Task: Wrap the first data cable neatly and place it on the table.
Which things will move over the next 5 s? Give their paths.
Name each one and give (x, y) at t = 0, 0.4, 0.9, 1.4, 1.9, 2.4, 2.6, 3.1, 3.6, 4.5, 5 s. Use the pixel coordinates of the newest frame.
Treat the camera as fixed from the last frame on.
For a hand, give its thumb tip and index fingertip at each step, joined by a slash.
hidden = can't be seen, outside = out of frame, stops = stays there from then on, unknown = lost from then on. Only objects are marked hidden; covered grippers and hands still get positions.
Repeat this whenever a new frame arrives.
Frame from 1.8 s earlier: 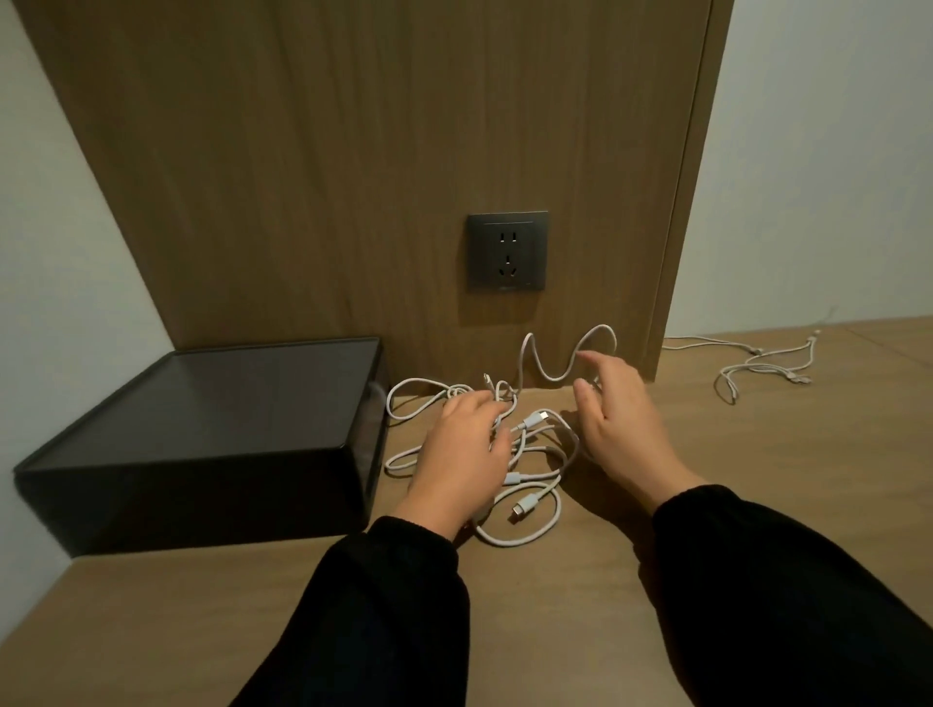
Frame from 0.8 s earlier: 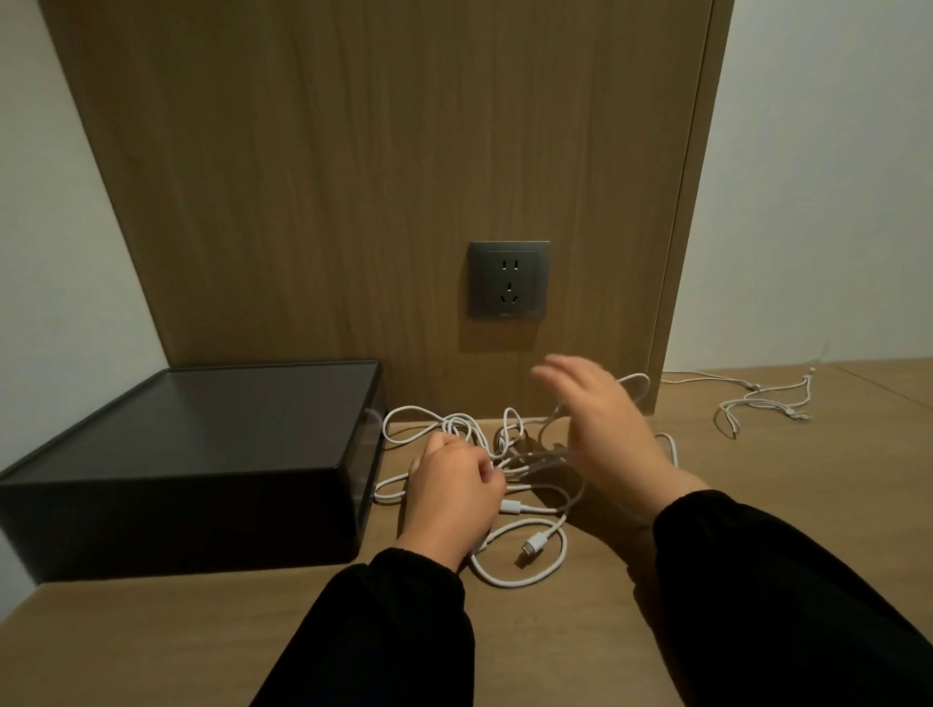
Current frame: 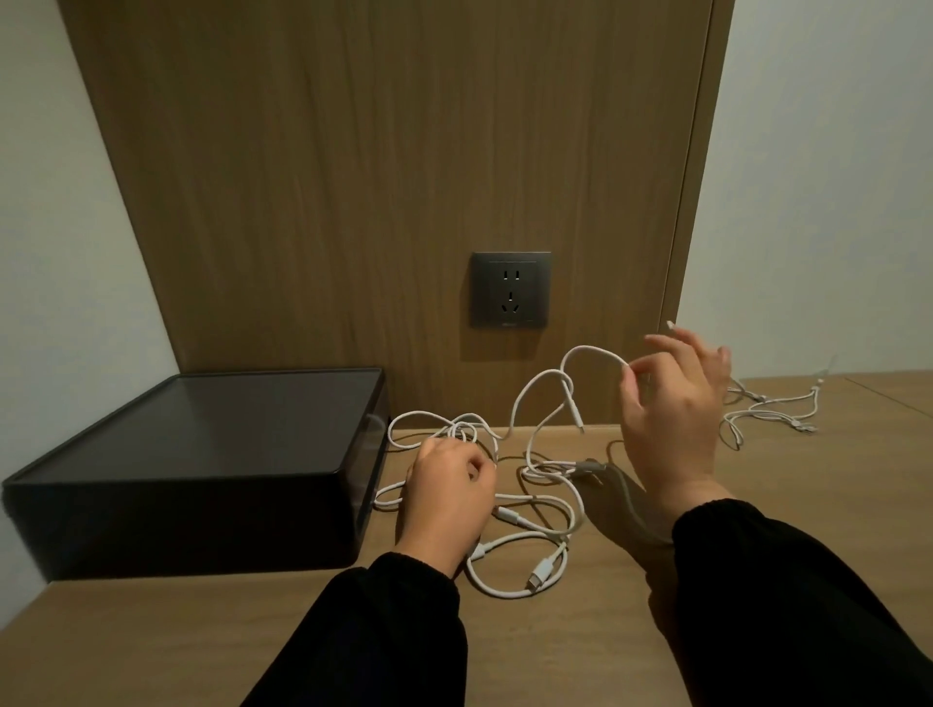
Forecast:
white data cable: (620, 382) (601, 395) (621, 394) (561, 418) (533, 439) (503, 477) (501, 478) (501, 483) (518, 484) (518, 483) (513, 445)
left hand: (485, 453)/(496, 469) (496, 424)/(483, 380) (532, 477)/(525, 484) (468, 403)/(498, 432) (456, 395)/(485, 400) (443, 405)/(465, 433) (435, 408)/(457, 430) (428, 409)/(452, 435) (505, 443)/(528, 476) (552, 494)/(566, 505) (497, 427)/(517, 442)
right hand: (628, 366)/(630, 374) (584, 385)/(591, 386) (598, 375)/(598, 376) (540, 422)/(551, 417) (551, 446)/(545, 444) (527, 480)/(522, 477) (521, 477)/(518, 477) (540, 465)/(532, 463) (537, 459)/(549, 444) (534, 453)/(551, 446) (577, 417)/(576, 409)

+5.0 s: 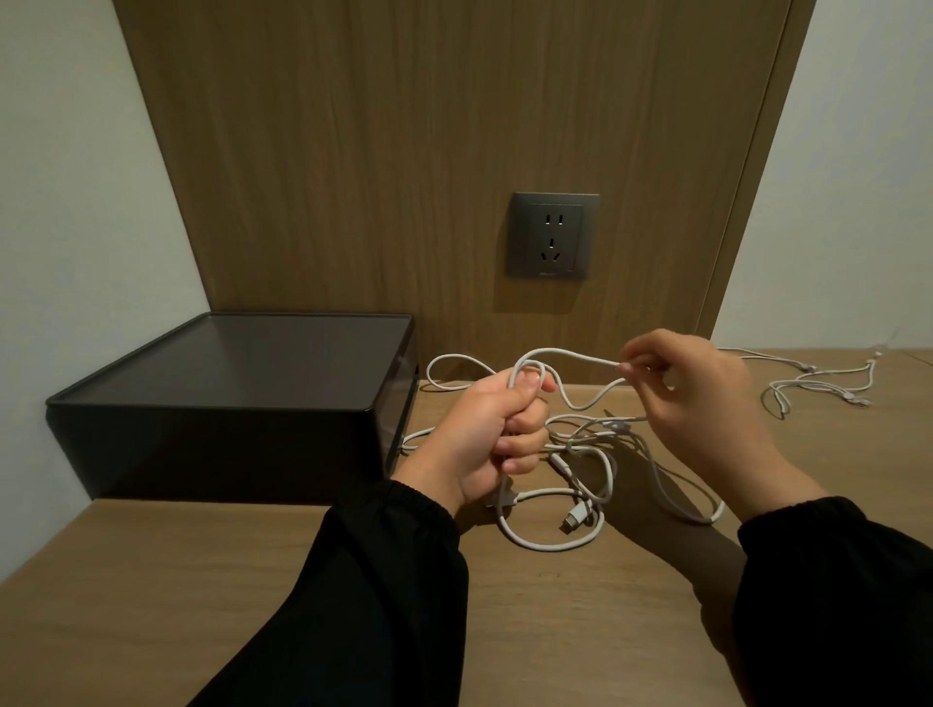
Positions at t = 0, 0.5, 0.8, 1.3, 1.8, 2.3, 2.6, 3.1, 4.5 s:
white data cable: (561, 386) (534, 394) (518, 401) (520, 397) (502, 424) (504, 421) (529, 431) (543, 429) (533, 393)
left hand: (535, 375)/(556, 391) (538, 365)/(560, 381) (510, 356)/(529, 385) (487, 352)/(507, 369) (460, 353)/(489, 367) (482, 360)/(502, 384) (528, 376)/(542, 403) (557, 392)/(562, 426) (534, 369)/(550, 387)
right hand: (621, 370)/(619, 362) (559, 428)/(560, 425) (562, 427)/(548, 411) (583, 399)/(587, 396) (541, 455)/(534, 462) (571, 416)/(568, 415) (572, 409)/(574, 406) (587, 400)/(581, 398) (605, 385)/(594, 369)

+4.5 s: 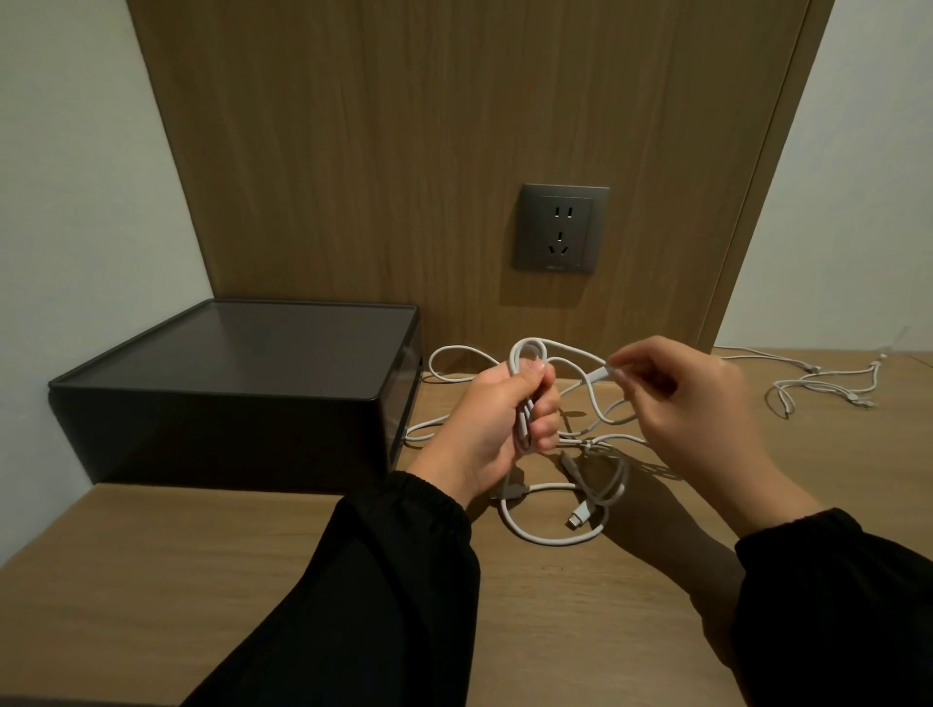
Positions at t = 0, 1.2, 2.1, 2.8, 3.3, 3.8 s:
white data cable: (539, 386) (500, 406) (500, 398) (564, 424) (568, 419) (508, 384)
left hand: (540, 362)/(557, 380) (476, 353)/(495, 355) (465, 351)/(483, 356) (574, 380)/(594, 434) (576, 388)/(594, 416) (489, 345)/(515, 358)
right hand: (612, 379)/(601, 364) (552, 450)/(525, 443) (596, 391)/(592, 388) (596, 382)/(610, 387) (600, 374)/(609, 383) (627, 388)/(624, 399)

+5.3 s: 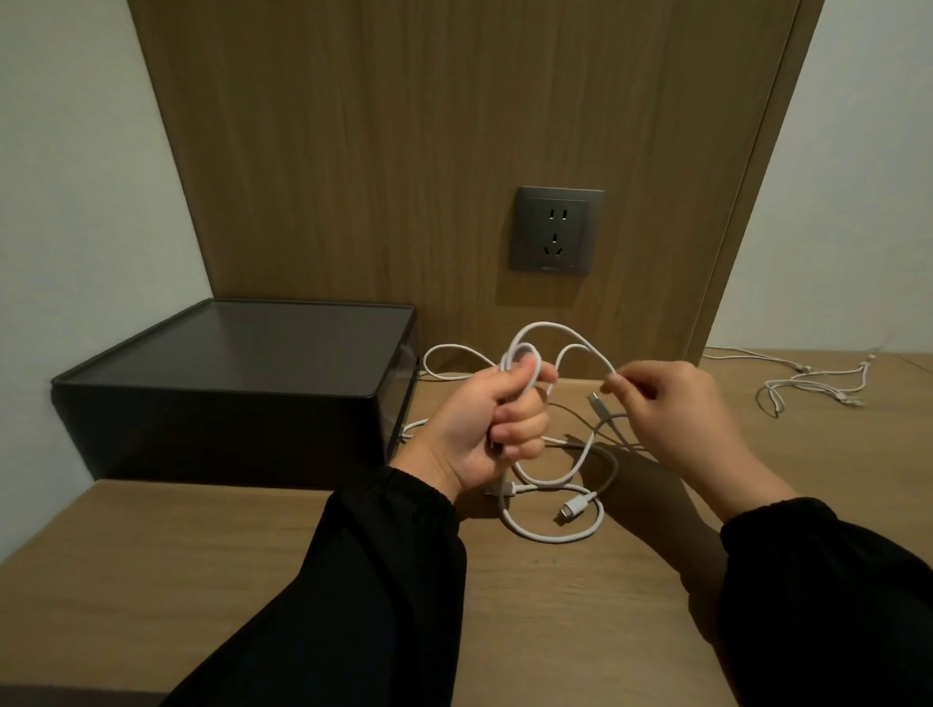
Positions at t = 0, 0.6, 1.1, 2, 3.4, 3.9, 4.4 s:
white data cable: (528, 379) (491, 383) (478, 391) (486, 397) (557, 435) (553, 432) (565, 454)
left hand: (536, 357)/(559, 379) (498, 342)/(512, 362) (448, 336)/(472, 352) (471, 352)/(492, 365) (577, 421)/(591, 466) (572, 401)/(591, 440) (594, 462)/(611, 485)
right hand: (607, 376)/(599, 381) (543, 433)/(541, 437) (569, 410)/(573, 413) (596, 369)/(564, 378) (606, 380)/(601, 394) (607, 414)/(599, 421) (608, 449)/(579, 400)

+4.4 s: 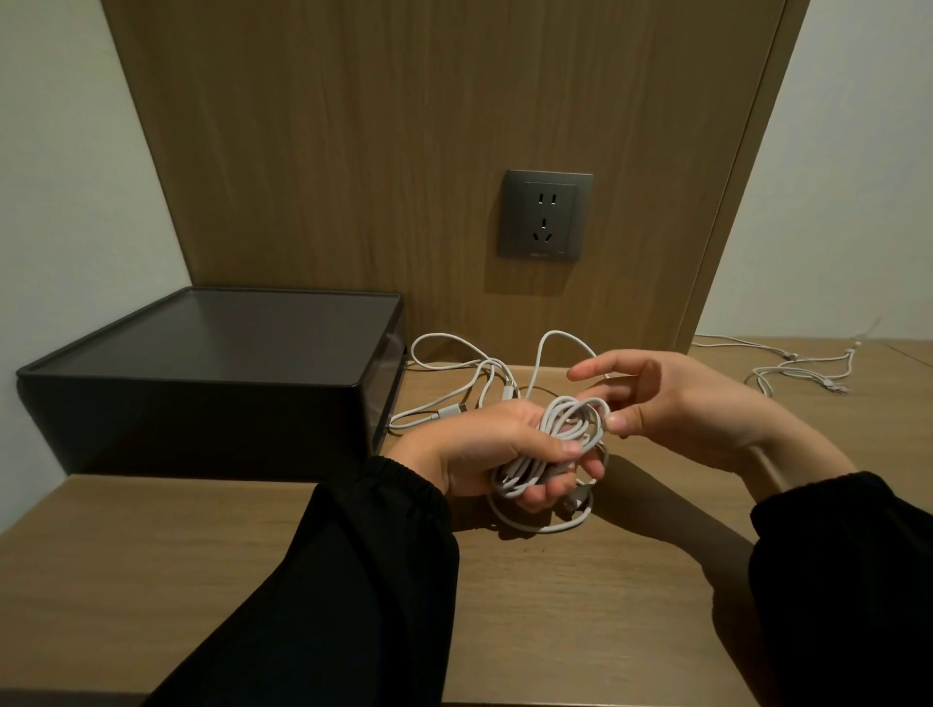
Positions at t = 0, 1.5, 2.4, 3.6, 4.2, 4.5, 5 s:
white data cable: (554, 442) (554, 407) (579, 437) (597, 394) (587, 391) (580, 392) (547, 409)
thin white tie cord: (792, 375) (792, 375) (792, 375) (731, 396) (723, 409) (713, 382) (648, 382)
left hand: (583, 450)/(600, 472) (566, 395)/(577, 435) (593, 425)/(627, 450) (604, 383)/(631, 397) (595, 376)/(623, 398) (589, 381)/(613, 406) (551, 406)/(566, 437)
right hand: (596, 436)/(567, 387) (589, 367)/(555, 360) (600, 382)/(576, 378) (723, 403)/(729, 403) (743, 431)/(739, 440) (721, 330)/(706, 351) (633, 358)/(608, 341)

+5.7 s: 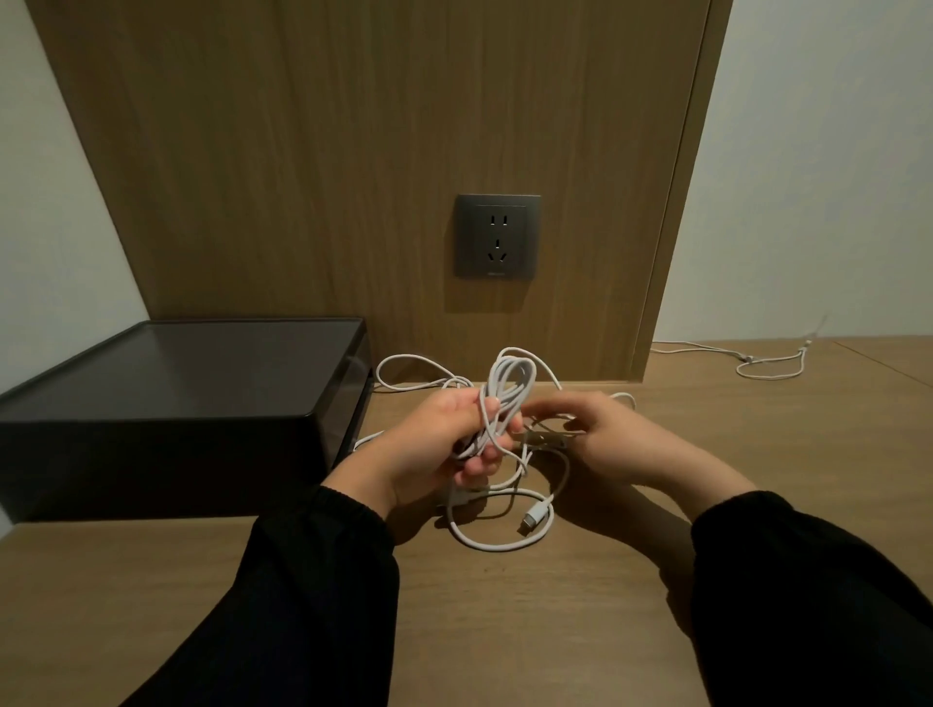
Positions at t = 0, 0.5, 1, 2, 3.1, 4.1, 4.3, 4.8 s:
white data cable: (496, 404) (431, 381) (425, 394) (397, 388) (409, 393) (415, 383) (424, 383) (439, 384)
thin white tie cord: (522, 434) (505, 389) (518, 387) (500, 390) (500, 401) (491, 409) (499, 407) (501, 410)
left hand: (502, 397)/(521, 431) (435, 371)/(460, 382) (417, 382)/(455, 393) (399, 374)/(425, 379) (410, 380)/(436, 386) (413, 368)/(444, 376) (422, 368)/(453, 376) (437, 369)/(470, 383)
right hand: (560, 445)/(507, 416) (560, 399)/(555, 416) (585, 384)/(586, 404) (591, 410)/(586, 414) (568, 424)/(557, 439) (551, 428)/(533, 447) (559, 435)/(534, 449) (552, 431)/(535, 447)

